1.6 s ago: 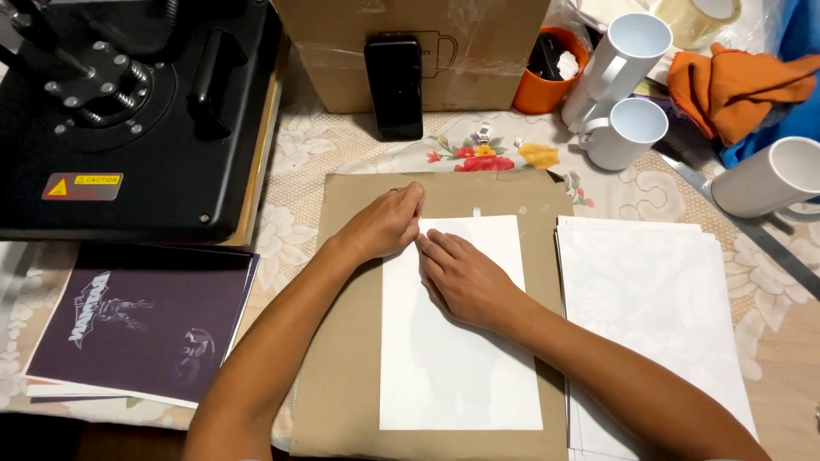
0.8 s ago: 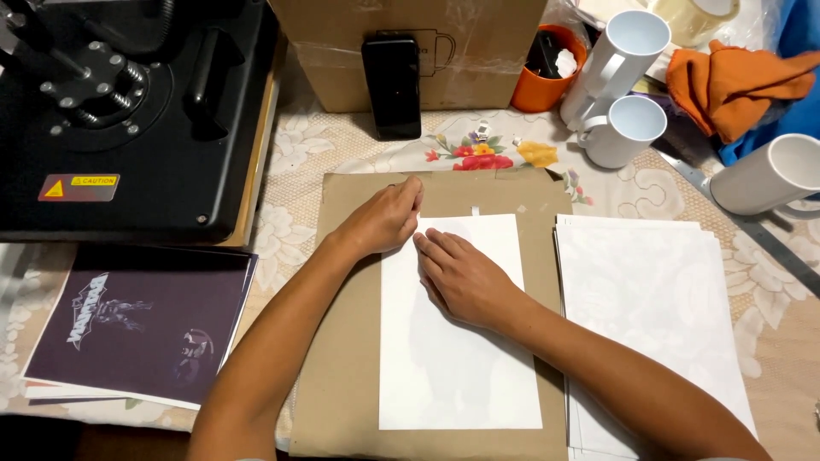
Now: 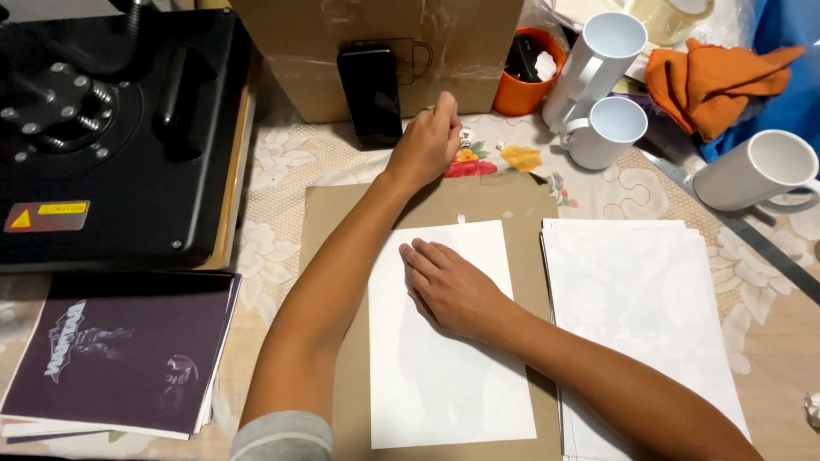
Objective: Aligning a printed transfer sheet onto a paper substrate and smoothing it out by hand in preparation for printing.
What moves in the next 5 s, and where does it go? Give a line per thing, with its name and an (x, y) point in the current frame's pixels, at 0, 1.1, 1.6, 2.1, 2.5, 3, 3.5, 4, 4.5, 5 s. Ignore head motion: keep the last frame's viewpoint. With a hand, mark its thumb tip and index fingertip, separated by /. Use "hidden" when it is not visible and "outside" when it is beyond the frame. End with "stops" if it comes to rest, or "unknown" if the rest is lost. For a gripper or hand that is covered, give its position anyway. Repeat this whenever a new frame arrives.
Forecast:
left hand: (458, 130)/(454, 124) (453, 150)/(450, 130) (459, 227)/(465, 211) (460, 234)/(465, 220) (456, 232)/(473, 222) (457, 227)/(466, 224) (458, 234)/(473, 224) (463, 225)/(483, 217) (457, 228)/(465, 217) (465, 230)/(475, 221)
right hand: (410, 293)/(406, 267) (411, 292)/(407, 267) (422, 298)/(412, 272) (430, 295)/(419, 275) (439, 301)/(424, 278) (436, 302)/(422, 276) (440, 303)/(422, 277) stops

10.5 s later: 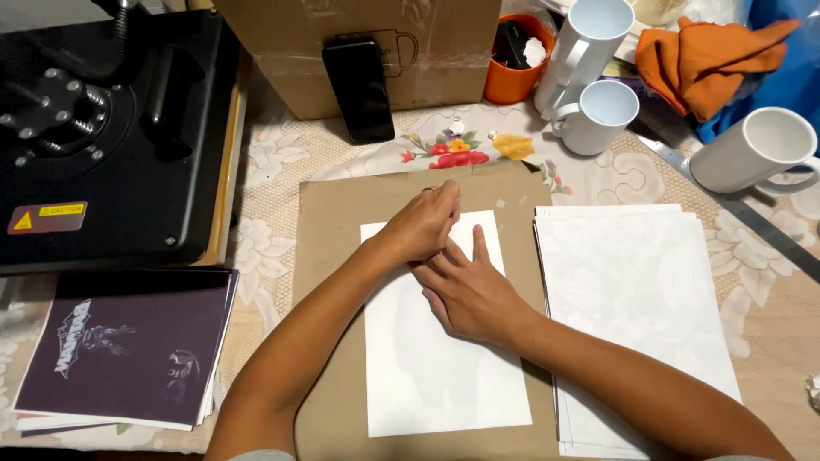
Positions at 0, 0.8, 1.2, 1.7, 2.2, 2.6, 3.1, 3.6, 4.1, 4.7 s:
small piece of white tape: (455, 215) (454, 215) (454, 213) (454, 212) (455, 211) (456, 209) (455, 207) (452, 123) hidden hidden
left hand: (448, 215)/(452, 215) (447, 211)/(450, 210) (448, 210)/(452, 205) (451, 206)/(454, 195) (453, 211)/(456, 200) (450, 210)/(454, 200) (448, 209)/(455, 201) (440, 125)/(443, 123) (463, 117)/(461, 121) (461, 154)/(449, 122)

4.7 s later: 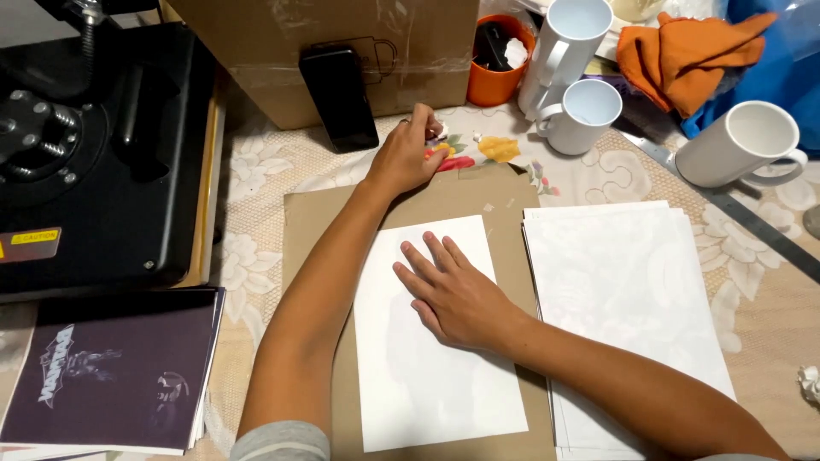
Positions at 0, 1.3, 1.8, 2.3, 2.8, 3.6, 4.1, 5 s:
left hand: (447, 159)/(433, 128) (420, 158)/(436, 131) (421, 155)/(439, 124) (345, 261)/(355, 241) (368, 346)/(351, 308) (396, 378)/(376, 325) (399, 385)/(381, 332) (413, 396)/(397, 341)
right hand: (414, 304)/(394, 270) (414, 304)/(395, 269) (414, 304)/(395, 270) (499, 279)/(496, 230) (511, 301)/(513, 260) (502, 323)/(502, 274) (501, 304)/(504, 256) (476, 271)/(492, 277)

